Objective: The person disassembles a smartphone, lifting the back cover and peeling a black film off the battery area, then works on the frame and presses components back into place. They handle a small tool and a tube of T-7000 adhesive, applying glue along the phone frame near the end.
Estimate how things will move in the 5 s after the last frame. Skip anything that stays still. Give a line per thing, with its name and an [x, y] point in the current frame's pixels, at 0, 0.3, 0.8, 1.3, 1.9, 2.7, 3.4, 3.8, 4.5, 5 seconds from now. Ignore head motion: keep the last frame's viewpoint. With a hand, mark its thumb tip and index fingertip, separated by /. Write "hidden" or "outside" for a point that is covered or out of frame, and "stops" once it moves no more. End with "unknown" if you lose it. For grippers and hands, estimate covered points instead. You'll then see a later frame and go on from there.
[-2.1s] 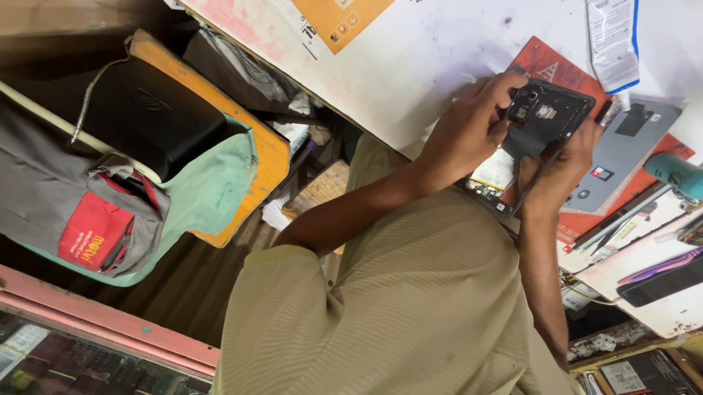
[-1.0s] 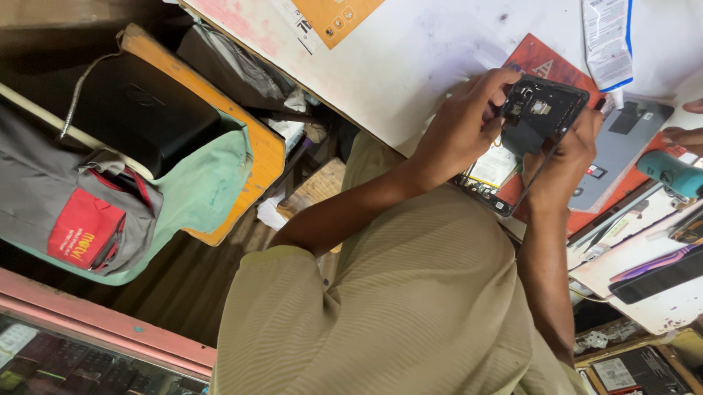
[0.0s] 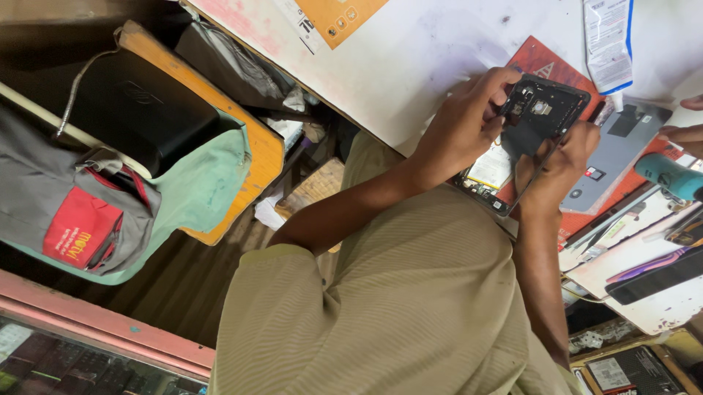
opened smartphone: [513, 146] [515, 147] [517, 149] [521, 151] [523, 151] [523, 153] [520, 147] [504, 141] [480, 123] [465, 120]
black phone midframe with film: [525, 140] [527, 142] [530, 144] [534, 145] [535, 145] [535, 147] [530, 141] [511, 140] [458, 122] [464, 124]
left hand: [500, 119]/[514, 74] [502, 122]/[516, 80] [503, 124]/[518, 82] [508, 129]/[520, 88] [511, 128]/[520, 87] [508, 131]/[521, 92] [504, 127]/[517, 87] [488, 109]/[506, 76] [450, 99]/[472, 64] [447, 100]/[463, 64]
right hand: [535, 153]/[545, 147] [539, 153]/[548, 145] [542, 152]/[549, 150] [551, 151]/[554, 132] [547, 149]/[550, 133] [540, 145]/[549, 130] [550, 144]/[550, 138] [541, 154]/[541, 146] [491, 151]/[499, 134] [483, 143]/[491, 131]

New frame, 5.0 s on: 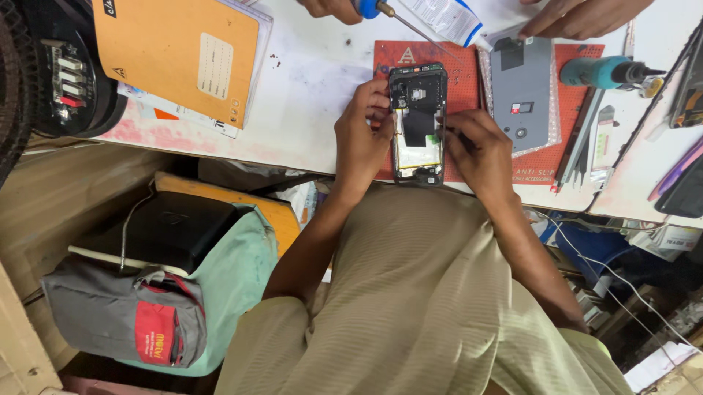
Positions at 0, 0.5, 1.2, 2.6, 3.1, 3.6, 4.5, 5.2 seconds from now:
opened smartphone: [418, 124] [417, 125] [421, 124] [421, 134] [436, 151] [429, 183] [436, 202] [437, 199]
black phone midframe with film: [418, 127] [417, 125] [421, 124] [421, 134] [436, 151] [429, 183] [437, 200] [438, 197]
left hand: [394, 117]/[387, 84] [396, 115]/[388, 84] [402, 117]/[392, 86] [400, 98]/[391, 82] [410, 105]/[420, 73] [408, 148]/[419, 112] [420, 162]/[431, 132] [421, 173]/[432, 140]
right hand: [448, 133]/[447, 120] [438, 137]/[448, 120] [449, 132]/[454, 111] [446, 144]/[449, 114] [471, 167]/[475, 127] [461, 199]/[468, 160] [482, 155]/[474, 146] [464, 163]/[461, 137]

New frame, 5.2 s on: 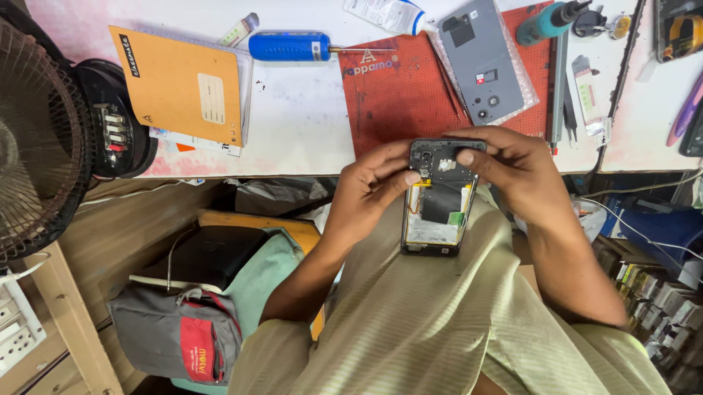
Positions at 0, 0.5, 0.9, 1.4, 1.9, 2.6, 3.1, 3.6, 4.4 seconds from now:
opened smartphone: [439, 197] [433, 195] [435, 200] [436, 175] [440, 128] [451, 104] [455, 93] [452, 102] [440, 110]
black phone midframe with film: [439, 195] [433, 192] [435, 197] [436, 172] [440, 125] [451, 100] [455, 89] [452, 98] [440, 106]
left hand: [415, 174]/[421, 143] [404, 186]/[408, 157] [402, 202]/[406, 166] [402, 208]/[401, 161] [409, 169]/[401, 121] [424, 188]/[411, 111] [417, 166]/[428, 129] [409, 138]/[425, 126] [419, 162]/[416, 117]
right hand: [461, 159]/[453, 136] [471, 183]/[461, 153] [473, 203]/[461, 171] [471, 208]/[461, 169] [472, 189]/[467, 144] [472, 182]/[475, 131] [474, 171]/[474, 130] [473, 176]/[472, 135] [469, 181]/[468, 142]

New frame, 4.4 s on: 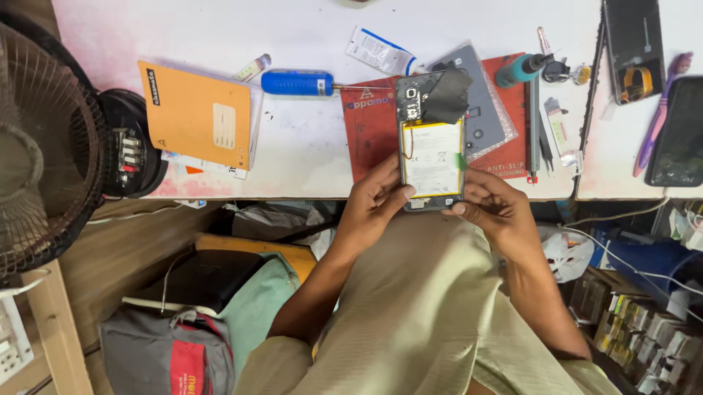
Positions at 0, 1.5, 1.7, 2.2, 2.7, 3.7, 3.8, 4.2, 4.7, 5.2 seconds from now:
opened smartphone: [431, 143] [391, 146] [393, 142] [395, 143] [402, 143] [415, 200] [415, 199] [411, 199] [410, 199] [420, 203]
black phone midframe with film: [431, 139] [391, 144] [392, 140] [395, 141] [402, 141] [415, 198] [414, 197] [411, 197] [410, 197] [420, 201]
left hand: [412, 189]/[409, 148] [391, 176]/[386, 154] [397, 169]/[389, 146] [402, 173]/[391, 150] [401, 175]/[396, 156] [423, 226]/[390, 145] [414, 208]/[390, 145] [390, 174]/[388, 167] [386, 173]/[384, 169] [407, 175]/[402, 168]
right hand: [459, 207]/[457, 172] [417, 169]/[416, 145] [420, 168]/[424, 146] [427, 169]/[428, 146] [441, 173]/[437, 153] [459, 239]/[456, 215] [459, 238]/[455, 214] [457, 237]/[454, 213] [457, 237]/[454, 215] [438, 192]/[434, 166]

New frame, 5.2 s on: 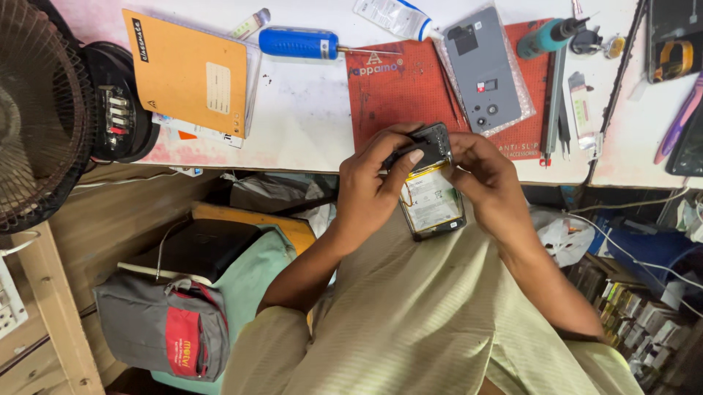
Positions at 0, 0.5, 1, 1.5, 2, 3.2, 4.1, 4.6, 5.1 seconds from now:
opened smartphone: [427, 182] [431, 187] [432, 189] [418, 193] [415, 213] [417, 216] [394, 191] [430, 170] [421, 123]
black phone midframe with film: [427, 180] [431, 185] [432, 187] [418, 191] [414, 211] [416, 213] [394, 191] [430, 170] [427, 123]
left hand: [416, 152]/[411, 144] [426, 158]/[421, 151] [426, 162]/[420, 153] [409, 162]/[412, 131] [421, 209]/[428, 167] [423, 211]/[430, 169] [371, 183]/[367, 142] [429, 172]/[447, 125] [443, 132]/[409, 73]
right hand: [447, 172]/[444, 144] [447, 172]/[446, 153] [447, 174]/[446, 156] [452, 198]/[449, 173] [434, 221]/[442, 203] [438, 214]/[442, 207] [444, 223]/[442, 200] [481, 138]/[480, 111] [453, 207]/[452, 182]

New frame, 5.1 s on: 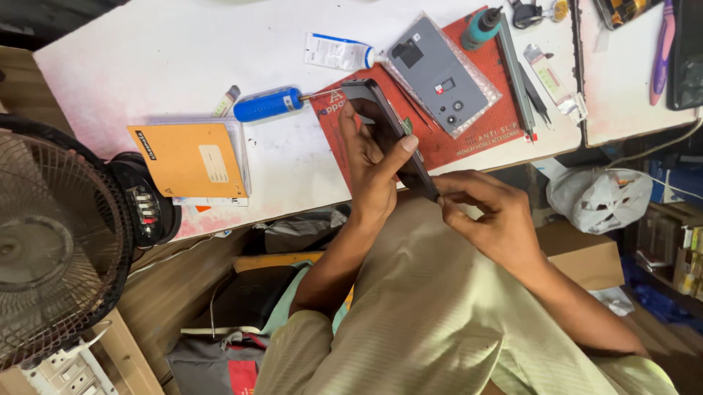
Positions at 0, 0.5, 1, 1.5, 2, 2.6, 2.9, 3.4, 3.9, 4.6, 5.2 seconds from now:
opened smartphone: [390, 137] [392, 151] [400, 168] [394, 144] [388, 159] [384, 164] [385, 167] [387, 202] [388, 204] [395, 209] [394, 212]
black phone midframe with film: [395, 135] [400, 146] [403, 169] [398, 143] [392, 156] [387, 160] [393, 162] [404, 196] [405, 198] [412, 202] [413, 206]
thin flat metal pry tool: [547, 77] [547, 77] [547, 77] [549, 77] [539, 194] [544, 210] [529, 209] [490, 227] [491, 233] [488, 246] [488, 250]
left hand: [411, 139]/[366, 96] [421, 156]/[368, 114] [403, 179]/[387, 136] [402, 168]/[373, 101] [411, 180]/[343, 106] [410, 185]/[333, 112] [414, 187]/[339, 127] [409, 218]/[360, 177] [412, 220]/[364, 180] [418, 226]/[371, 184] [420, 229]/[376, 188]
right hand: [448, 205]/[439, 181] [447, 213]/[439, 193] [567, 109]/[574, 93] [559, 98]/[570, 86] [481, 210]/[488, 198] [482, 219]/[492, 208] [483, 218]/[488, 207] [463, 243]/[463, 234] stops

